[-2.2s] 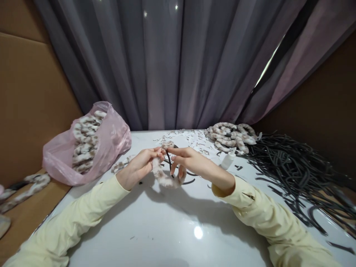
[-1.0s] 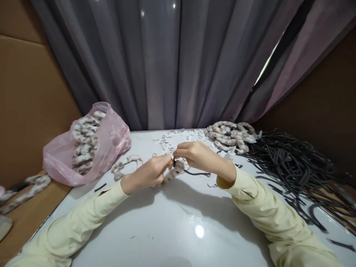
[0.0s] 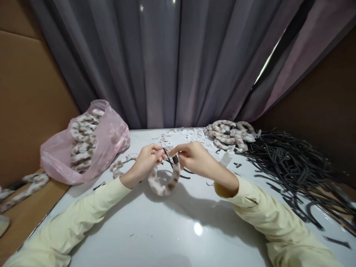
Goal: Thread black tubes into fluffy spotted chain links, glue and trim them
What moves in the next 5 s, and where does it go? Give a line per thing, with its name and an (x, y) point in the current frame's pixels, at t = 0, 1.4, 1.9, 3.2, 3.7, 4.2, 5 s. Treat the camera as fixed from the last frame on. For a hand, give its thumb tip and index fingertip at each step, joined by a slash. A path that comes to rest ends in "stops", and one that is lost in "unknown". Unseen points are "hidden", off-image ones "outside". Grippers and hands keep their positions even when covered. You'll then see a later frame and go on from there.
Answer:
fluffy spotted chain link: (165, 174) (163, 146) (172, 155) (173, 177) (176, 181) (171, 175) (162, 167)
black strip: (168, 156) (166, 149) (172, 152) (178, 160) (182, 161) (176, 157) (166, 151)
left hand: (165, 153)/(163, 151) (162, 153)/(165, 152) (168, 158)/(173, 157) (172, 163)/(174, 162) (175, 168)/(181, 161) (174, 156)/(174, 157) (166, 146)/(166, 147)
right hand: (182, 155)/(169, 157) (172, 152)/(173, 161) (192, 155)/(182, 161) (180, 158)/(171, 154) (177, 151)/(180, 154) (176, 146)/(173, 143) (166, 160)/(165, 163)

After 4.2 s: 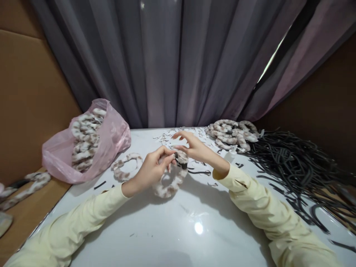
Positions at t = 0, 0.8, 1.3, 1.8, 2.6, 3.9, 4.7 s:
fluffy spotted chain link: (171, 175) (163, 167) (167, 163) (168, 179) (174, 181) (167, 156) (167, 161)
black strip: (176, 156) (167, 150) (170, 158) (176, 164) (181, 166) (167, 146) (168, 151)
left hand: (175, 155)/(175, 157) (167, 146)/(166, 146) (161, 158)/(164, 162) (170, 163)/(172, 167) (175, 165)/(181, 166) (166, 143)/(164, 144) (167, 153)/(166, 150)
right hand: (177, 146)/(174, 143) (167, 160)/(165, 162) (182, 166)/(183, 171) (184, 162)/(179, 168) (185, 160)/(169, 154) (165, 150)/(166, 156) (171, 155)/(172, 162)

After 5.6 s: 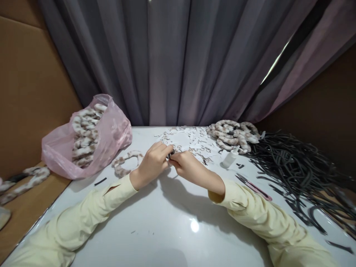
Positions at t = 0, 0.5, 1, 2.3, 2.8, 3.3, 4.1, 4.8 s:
fluffy spotted chain link: (170, 157) (168, 165) (170, 180) (164, 161) (167, 155) (166, 157) (163, 167) (167, 169)
black strip: (171, 154) (172, 155) (180, 163) (167, 146) (170, 146) (169, 149) (171, 153) (175, 157)
left hand: (163, 156)/(171, 158) (161, 158)/(167, 159) (168, 162)/(175, 164) (166, 144)/(165, 146) (167, 142)/(166, 142) (161, 152)/(166, 154) (157, 156)/(166, 157) (163, 155)/(174, 155)
right hand: (174, 162)/(178, 169) (182, 159)/(179, 164) (186, 156)/(184, 164) (166, 155)/(161, 149) (167, 150)/(165, 153) (167, 155)/(169, 165) (179, 155)/(170, 154) (176, 153)/(170, 155)

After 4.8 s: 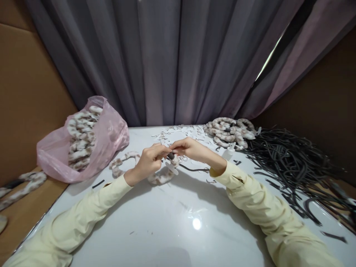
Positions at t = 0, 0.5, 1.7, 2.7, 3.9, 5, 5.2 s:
fluffy spotted chain link: (164, 168) (161, 164) (162, 164) (163, 169) (180, 180) (177, 180) (176, 180)
black strip: (171, 156) (161, 147) (166, 155) (171, 155) (186, 172) (187, 181) (185, 180)
left hand: (159, 155)/(170, 155) (160, 146)/(159, 146) (156, 156)/(164, 159) (168, 152)/(169, 157) (183, 176)/(176, 191) (182, 180)/(179, 191) (182, 179)/(176, 191)
right hand: (173, 152)/(167, 155) (173, 158)/(162, 158) (174, 160)/(171, 162) (172, 152)/(176, 152) (194, 174)/(191, 177) (186, 185)/(182, 178) (190, 184)/(182, 183)

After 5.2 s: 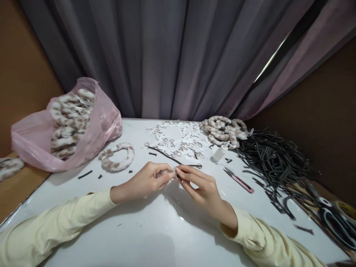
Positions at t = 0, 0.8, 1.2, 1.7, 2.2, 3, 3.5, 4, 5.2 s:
fluffy spotted chain link: (169, 174) (166, 181) (171, 173) (172, 175) (168, 181) (160, 187) (159, 183) (161, 181) (160, 179)
black strip: (179, 175) (178, 183) (181, 176) (178, 182) (178, 182) (174, 184) (172, 185) (169, 181) (170, 179)
left hand: (176, 173)/(169, 185) (169, 192)/(168, 198) (170, 184)/(173, 183) (181, 177)/(179, 191) (182, 183)/(176, 191) (173, 168)/(174, 182) (178, 183)/(175, 186) (177, 176)/(176, 186) (175, 172)/(170, 187)
right hand: (183, 179)/(175, 177) (179, 191)/(174, 187) (181, 181)/(187, 172) (180, 187)/(184, 183) (179, 188)/(184, 174) (178, 189)/(180, 178) (174, 186)/(174, 177) (173, 186)/(170, 186) (180, 184)/(176, 186)

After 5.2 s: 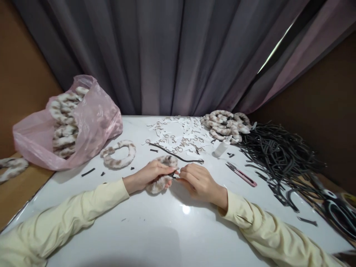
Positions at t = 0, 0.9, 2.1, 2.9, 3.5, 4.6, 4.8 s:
fluffy spotted chain link: (162, 175) (162, 174) (166, 178) (171, 177) (170, 173) (165, 180) (164, 180)
black strip: (172, 175) (172, 173) (175, 184) (179, 181) (181, 178) (177, 171) (177, 170)
left hand: (177, 168)/(172, 182) (175, 166)/(176, 178) (175, 192)/(176, 192) (176, 181)/(177, 179) (177, 176)/(173, 187) (174, 171)/(165, 182) (174, 172)/(165, 182)

